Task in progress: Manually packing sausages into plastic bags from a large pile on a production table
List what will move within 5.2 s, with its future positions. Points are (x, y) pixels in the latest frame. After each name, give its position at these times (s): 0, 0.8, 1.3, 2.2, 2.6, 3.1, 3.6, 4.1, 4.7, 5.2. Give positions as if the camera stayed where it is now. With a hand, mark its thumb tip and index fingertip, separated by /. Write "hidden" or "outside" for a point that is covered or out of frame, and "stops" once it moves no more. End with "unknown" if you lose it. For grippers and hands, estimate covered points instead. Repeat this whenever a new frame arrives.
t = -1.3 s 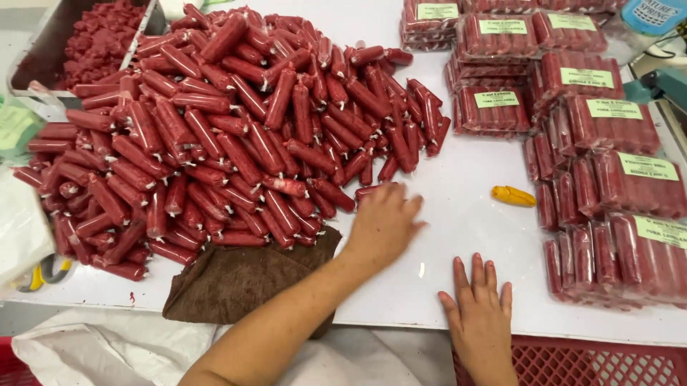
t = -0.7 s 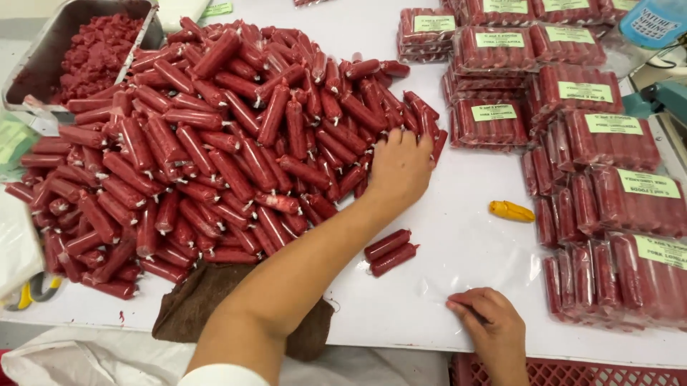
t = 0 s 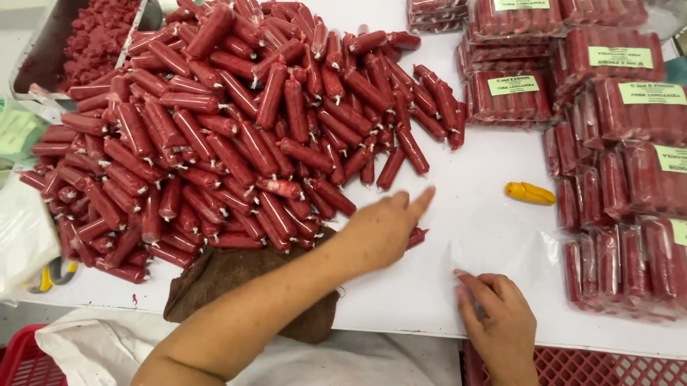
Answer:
clear plastic bag: (496, 252) (503, 257) (506, 245) (453, 266) (447, 276) (440, 267) (432, 261) (416, 272) (404, 273) (406, 269)
bunch of red sausages: (406, 238) (411, 226) (422, 239) (406, 309) (404, 299) (419, 286) (444, 260) (436, 265) stops
single red sausage: (334, 196) (334, 196) (334, 196) (334, 196) (334, 196) (334, 196) (334, 196) (334, 196) (361, 240) (385, 279)
left hand: (407, 226)/(432, 183) (412, 191)/(425, 172) (409, 255)/(440, 243) (416, 332)/(423, 286) (412, 315)/(427, 284) (411, 316)/(437, 255) (417, 286)/(429, 249) (399, 289)/(415, 281) (338, 215)/(344, 208) (370, 289)/(369, 271)
right hand: (468, 294)/(459, 274) (480, 311)/(461, 291) (482, 312)/(467, 283) (457, 339)/(433, 277) (431, 333)/(416, 274) (412, 326)/(405, 265) (461, 289)/(462, 265) (457, 271)/(465, 255) (459, 276)/(469, 251) (462, 280)/(463, 257)

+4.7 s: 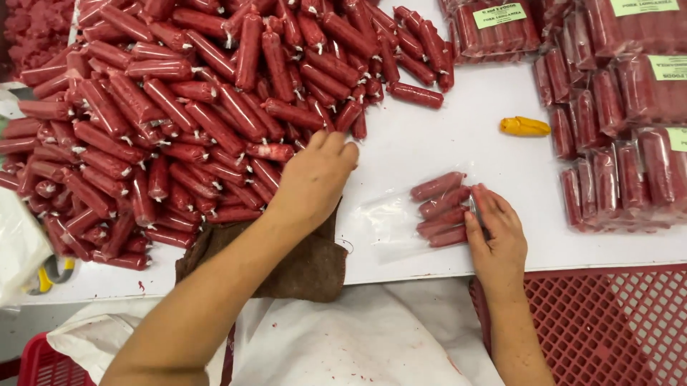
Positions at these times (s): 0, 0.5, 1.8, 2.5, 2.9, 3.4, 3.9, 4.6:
clear plastic bag: (413, 218) (414, 215) (427, 209) (427, 209) (424, 218) (436, 221) stops
bunch of red sausages: (443, 209) (445, 209) (449, 197) (443, 197) (441, 194) (454, 207) stops
single red sausage: (366, 193) (394, 227) hidden hidden hidden hidden hidden hidden
small yellow tool: (524, 127) (524, 127) (524, 127) (524, 127) (524, 127) (524, 127) (524, 127) (537, 219)
left hand: (340, 169)/(346, 159) (381, 239)/(377, 222) (391, 232)/(381, 210) (389, 243)/(386, 249) (382, 237)/(387, 223) (434, 219)/(444, 209) (396, 229)/(401, 223) (390, 224)/(394, 223)
right hand: (468, 213)/(476, 186) (471, 217)/(470, 194) (434, 261)/(469, 205) (413, 214)/(416, 196) (442, 261)/(451, 234) (426, 279)/(421, 268) (521, 173)/(513, 158) (531, 227)/(558, 206)

